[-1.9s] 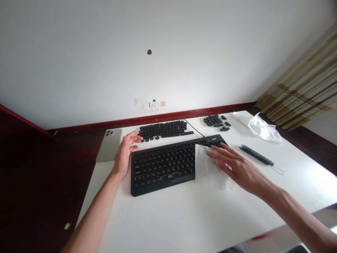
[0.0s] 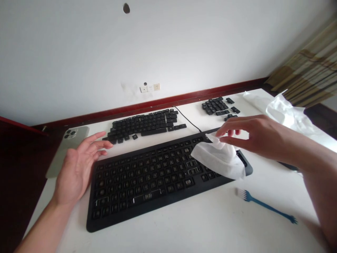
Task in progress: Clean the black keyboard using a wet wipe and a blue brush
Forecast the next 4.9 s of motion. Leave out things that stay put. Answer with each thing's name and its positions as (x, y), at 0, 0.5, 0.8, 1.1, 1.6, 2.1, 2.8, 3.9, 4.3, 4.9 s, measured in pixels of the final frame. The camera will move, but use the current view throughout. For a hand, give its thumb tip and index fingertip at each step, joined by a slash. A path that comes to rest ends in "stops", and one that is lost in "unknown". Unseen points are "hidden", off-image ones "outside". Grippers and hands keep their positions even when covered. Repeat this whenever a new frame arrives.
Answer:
white wet wipe: (219, 157) (214, 156) (208, 155) (193, 155) (195, 159) (183, 170) (140, 180) (214, 153) (188, 159) (129, 201)
left hand: (66, 144)/(105, 134) (67, 145)/(105, 135) (68, 145)/(106, 135) (71, 145)/(108, 135) (77, 145)/(109, 135) (79, 146)/(110, 135) (67, 149)/(100, 131) (68, 150)/(96, 134) (70, 149)/(97, 134) (71, 148)/(99, 133)
right hand: (221, 139)/(217, 137) (213, 156)/(203, 154) (208, 157)/(196, 146) (190, 167)/(177, 151) (187, 164)/(184, 167) (186, 179)/(175, 173) (138, 190)/(130, 160) (207, 160)/(205, 134) (175, 166)/(176, 138) (119, 240)/(118, 189)

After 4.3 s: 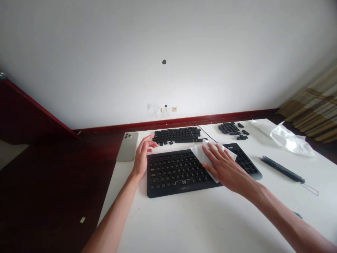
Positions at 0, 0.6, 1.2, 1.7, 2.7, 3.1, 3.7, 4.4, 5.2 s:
white wet wipe: (213, 160) (179, 177) (200, 174) (221, 170) (227, 171) stops
small blue brush: (273, 202) (273, 202) (273, 202) (273, 202) (273, 202) (273, 202) (272, 202) (266, 152) (266, 154)
left hand: (146, 141)/(154, 136) (146, 141)/(154, 136) (147, 142)/(154, 137) (147, 142)/(155, 137) (150, 143)/(155, 137) (151, 143)/(155, 137) (171, 158)/(173, 146) (194, 187)/(201, 169) (195, 186)/(200, 169)
right hand: (203, 165)/(202, 146) (172, 201)/(168, 171) (194, 193)/(190, 166) (215, 186)/(212, 161) (254, 167)/(247, 159) (255, 167)/(244, 159) (277, 204)/(265, 196) (263, 153)/(262, 156) (262, 156)/(266, 160)

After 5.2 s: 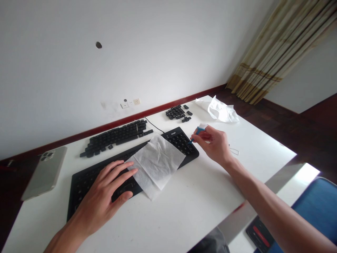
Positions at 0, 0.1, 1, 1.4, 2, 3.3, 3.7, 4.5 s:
white wet wipe: (156, 164) (156, 164) (146, 166) (110, 178) (136, 170) (170, 145) (134, 166) (92, 205)
small blue brush: (196, 134) (195, 134) (212, 155) stops
left hand: (132, 193)/(138, 170) (132, 193)/(138, 170) (60, 161)/(74, 153) (65, 160)/(79, 152) (59, 161)/(78, 153) (34, 163)/(70, 150) (19, 170)/(64, 149) (30, 162)/(66, 149)
right hand: (192, 137)/(197, 139) (190, 138)/(194, 139) (150, 170)/(147, 150) (82, 210)/(91, 175) (119, 179)/(120, 157) (162, 149)/(160, 132) (122, 176)/(122, 153) (74, 234)/(69, 205)

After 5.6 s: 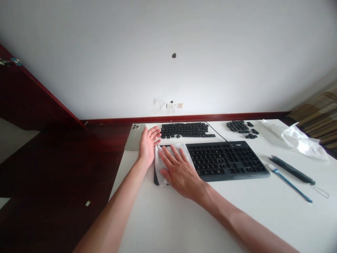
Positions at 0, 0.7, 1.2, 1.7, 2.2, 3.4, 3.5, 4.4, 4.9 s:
white wet wipe: (173, 163) (209, 159) (246, 157) (237, 166) (237, 173) (239, 169) (241, 164) (243, 151) (251, 159)
right hand: (161, 169)/(159, 151) (203, 166)/(198, 149) (245, 161)/(240, 145) (231, 173)/(235, 152) (233, 186)/(237, 161) (231, 177)/(234, 154) (233, 168)/(234, 149) (229, 155)/(235, 140) (246, 168)/(244, 152)

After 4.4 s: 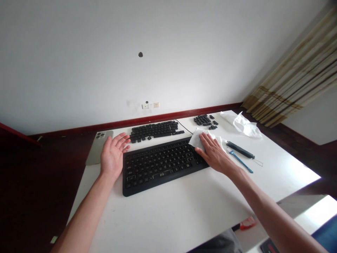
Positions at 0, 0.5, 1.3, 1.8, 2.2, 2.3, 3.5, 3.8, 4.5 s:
white wet wipe: (206, 143) (212, 149) (220, 158) (219, 158) (217, 153) (216, 151) (200, 149) (188, 154) (175, 159)
right hand: (195, 149)/(200, 134) (208, 158)/(207, 144) (217, 173)/(215, 153) (214, 171)/(215, 152) (209, 164)/(211, 146) (209, 162)/(211, 145) (185, 156)/(188, 139) (171, 166)/(175, 146) (155, 174)/(162, 151)

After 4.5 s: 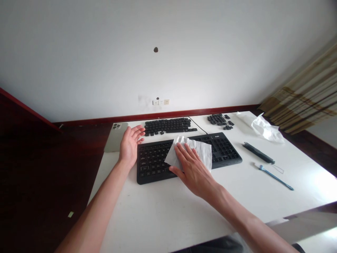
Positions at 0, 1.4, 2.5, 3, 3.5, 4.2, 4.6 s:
white wet wipe: (189, 155) (180, 152) (194, 153) (167, 158) (151, 160) (188, 149) (199, 147)
right hand: (168, 167)/(174, 146) (166, 164)/(167, 145) (186, 154)/(180, 138) (157, 164)/(154, 145) (134, 169)/(135, 148) (183, 152)/(184, 135) (198, 155)/(196, 135)

